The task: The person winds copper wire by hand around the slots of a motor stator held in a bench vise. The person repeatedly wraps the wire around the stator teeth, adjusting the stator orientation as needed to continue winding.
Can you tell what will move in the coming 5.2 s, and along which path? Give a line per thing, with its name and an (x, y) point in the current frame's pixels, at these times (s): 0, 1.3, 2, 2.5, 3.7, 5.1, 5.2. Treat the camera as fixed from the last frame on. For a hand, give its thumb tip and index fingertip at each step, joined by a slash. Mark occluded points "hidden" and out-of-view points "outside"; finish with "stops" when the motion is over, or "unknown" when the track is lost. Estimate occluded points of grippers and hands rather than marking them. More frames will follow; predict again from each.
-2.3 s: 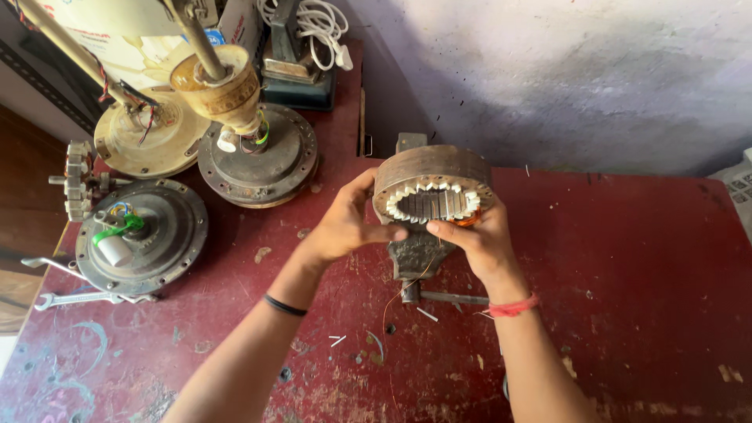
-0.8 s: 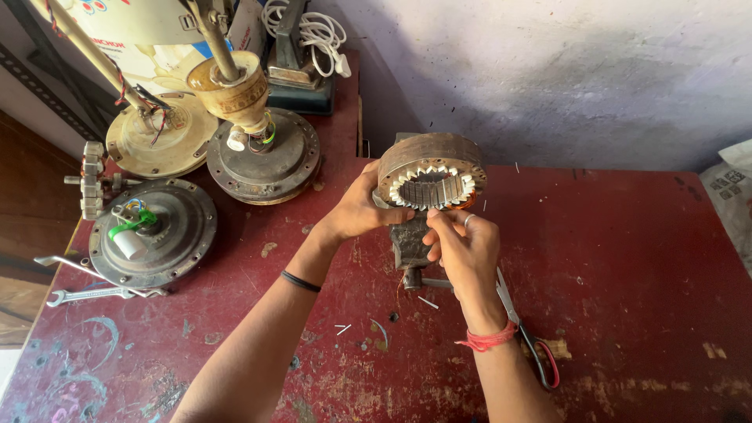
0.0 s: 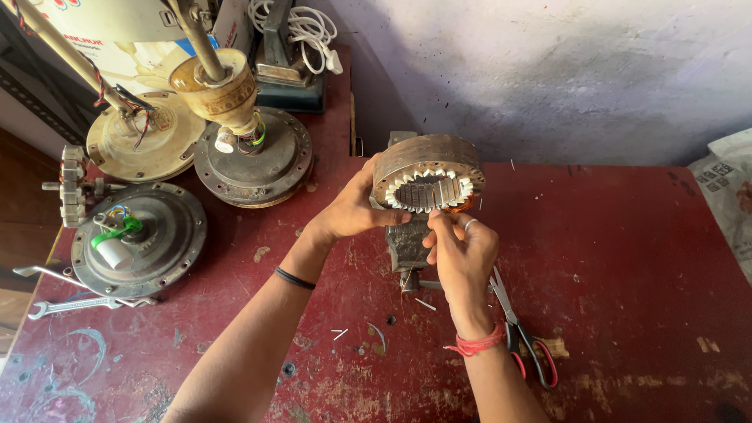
thin copper wire: (434, 221) (431, 243) (421, 257) (423, 257) (428, 252) (434, 238) (434, 238)
left hand: (408, 221)/(412, 156) (408, 223)/(413, 171) (410, 227)/(404, 161) (412, 225)/(409, 162) (413, 214)/(412, 164) (414, 216)/(404, 223) (413, 214)/(404, 222)
right hand: (436, 214)/(429, 225) (432, 241)/(428, 257) (428, 218)/(434, 184) (425, 213)/(428, 188) (427, 214)/(433, 181) (427, 171)/(418, 157) (427, 170)/(421, 158)

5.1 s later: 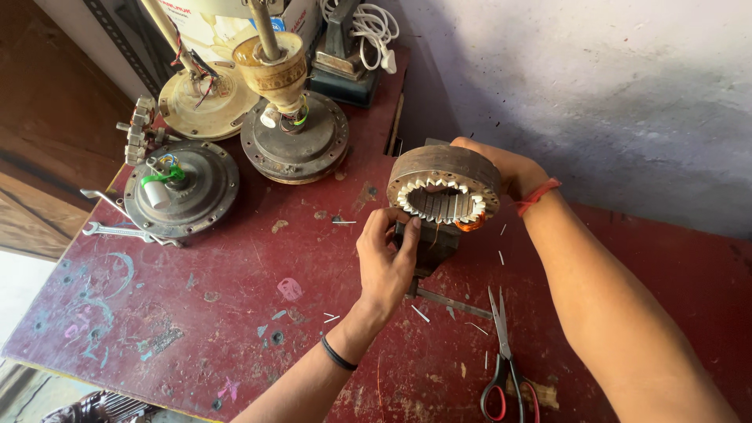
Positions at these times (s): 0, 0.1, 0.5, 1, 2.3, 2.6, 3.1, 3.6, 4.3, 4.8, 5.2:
thin copper wire: (432, 244) (432, 245) (436, 248) (442, 263) (441, 253) (441, 252) (437, 264) (437, 264) (407, 226) (406, 219) (403, 225)
left hand: (416, 218)/(406, 223) (416, 216)/(406, 222) (433, 242)/(411, 230) (435, 267)/(434, 282) (428, 245)/(420, 223) (425, 243)/(416, 224) (429, 217)/(392, 164) (424, 222)/(414, 171) (396, 170)/(418, 166) (424, 175)/(412, 162) (426, 172)/(410, 166)
right hand: (450, 180)/(446, 165) (452, 179)/(450, 166) (453, 174)/(451, 166) (451, 174)/(451, 165) (451, 187)/(456, 165) (462, 181)/(456, 165) (459, 180)/(456, 164) (513, 176)/(505, 179) (408, 218)/(418, 215) (407, 216)/(413, 212) (403, 220)/(410, 219)

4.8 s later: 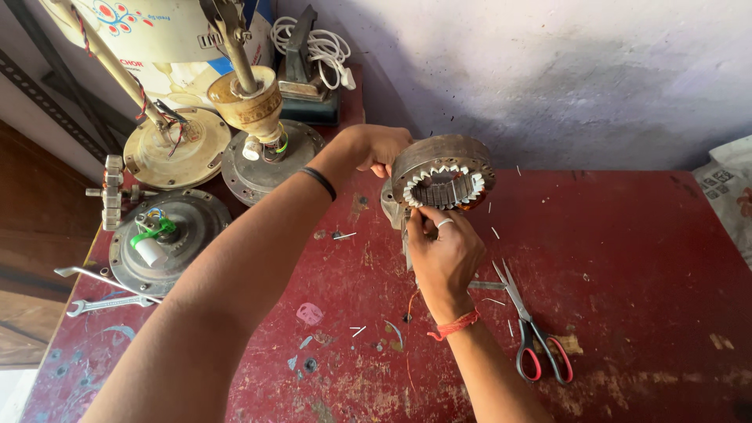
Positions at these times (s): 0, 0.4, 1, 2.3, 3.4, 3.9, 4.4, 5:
scissors with red and black handles: (524, 317) (524, 317) (524, 317) (524, 317) (522, 315) (524, 294) (555, 250) (519, 194)
thin copper wire: (412, 217) (409, 224) (438, 225) (409, 227) (435, 259) stops
left hand: (415, 175)/(401, 166) (415, 172)/(400, 171) (424, 174)/(426, 176) (417, 170)/(429, 174) (412, 164)/(430, 178) (407, 157)/(429, 167) (405, 160)/(427, 174) (392, 163)/(409, 165)
right hand: (417, 212)/(421, 208) (413, 218)/(419, 215) (440, 222)/(447, 218) (405, 222)/(414, 215) (490, 271)/(512, 270) (507, 234)/(504, 239) (457, 224)/(444, 217) (440, 206)/(447, 214)

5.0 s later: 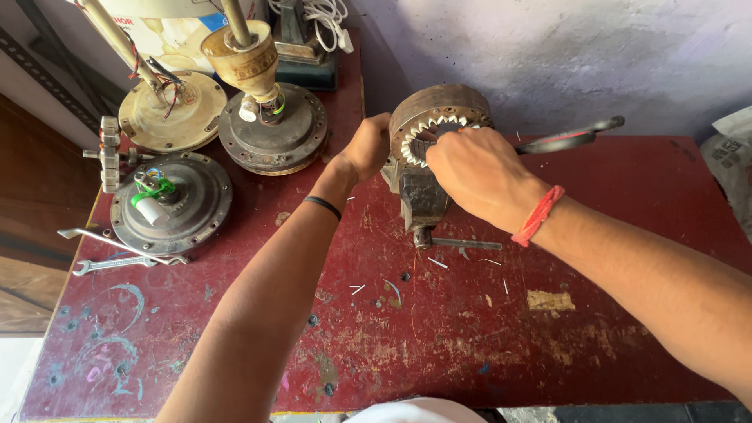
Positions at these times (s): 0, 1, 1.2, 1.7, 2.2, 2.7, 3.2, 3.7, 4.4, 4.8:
scissors with red and black handles: (526, 147) (544, 283) (536, 289) (538, 283) stops
thin copper wire: (421, 253) (421, 253) (421, 253) (452, 188) (449, 196) (451, 212) (448, 205) (454, 221) stops
left hand: (397, 127)/(415, 129) (427, 178)/(432, 136) (427, 180)/(430, 135) (426, 182)/(429, 133) (424, 184)/(424, 123) (424, 184)/(423, 129) (424, 187)/(430, 149) (419, 187)/(421, 144) (424, 181)/(418, 123) (423, 175)/(419, 126)
right hand: (446, 163)/(453, 172) (497, 236)/(500, 225) (501, 239)/(506, 232) (451, 187)/(454, 193) (446, 196)/(443, 209) (450, 211)/(448, 223) (445, 165)/(473, 119) (444, 176)/(450, 147) stops

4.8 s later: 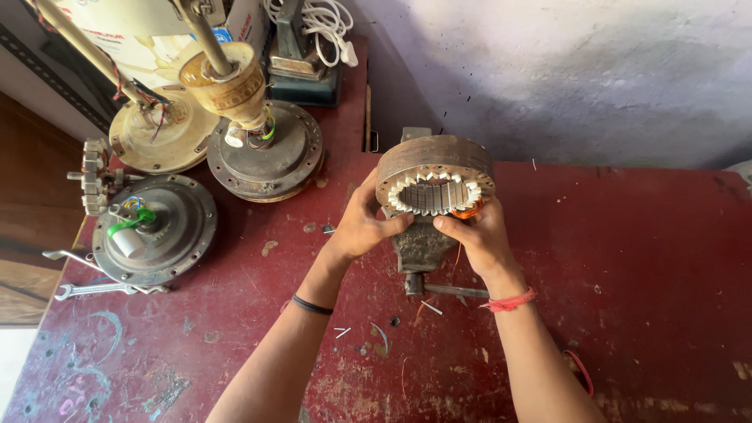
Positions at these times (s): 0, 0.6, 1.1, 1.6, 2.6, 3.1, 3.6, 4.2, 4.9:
thin copper wire: (445, 275) (445, 275) (447, 270) (450, 346) (442, 332) (417, 320) (418, 322) (461, 260) (449, 223)
left hand: (411, 220)/(409, 163) (407, 216)/(407, 177) (405, 217)/(405, 175) (406, 220)/(409, 188) (405, 220)/(410, 198) (396, 231)/(386, 166) (414, 283)/(441, 267) (431, 275)/(437, 257) (403, 232)/(368, 224)
right hand: (436, 221)/(442, 184) (432, 227)/(438, 185) (448, 254)/(451, 250) (442, 374)/(446, 358) (446, 369)/(443, 373) (450, 333)/(460, 309) (406, 364)/(404, 350) (460, 275)/(457, 262) (450, 210)/(455, 216)

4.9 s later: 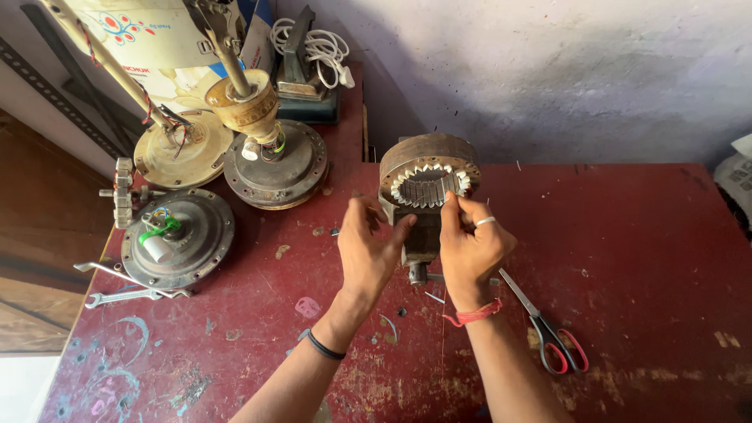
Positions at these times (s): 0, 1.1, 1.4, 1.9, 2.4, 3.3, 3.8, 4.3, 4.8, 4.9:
thin copper wire: (449, 211) (422, 232) (421, 231) (438, 252) (465, 235) (444, 267) (441, 261) (445, 222) stops
left hand: (410, 219)/(380, 214) (425, 134)/(440, 155) (418, 132)/(428, 155) (406, 147)/(425, 165) (402, 139)/(430, 154) (390, 210)/(413, 173) (421, 215)/(418, 172) (420, 222)/(409, 159) stops
right hand: (450, 195)/(455, 200) (413, 228)/(427, 216) (417, 227)/(423, 219) (435, 256)/(434, 250) (466, 247)/(448, 254) (445, 272)/(438, 280) (435, 269)/(437, 275) (442, 218)/(437, 224) (436, 217)/(433, 229) (436, 215)/(435, 230)

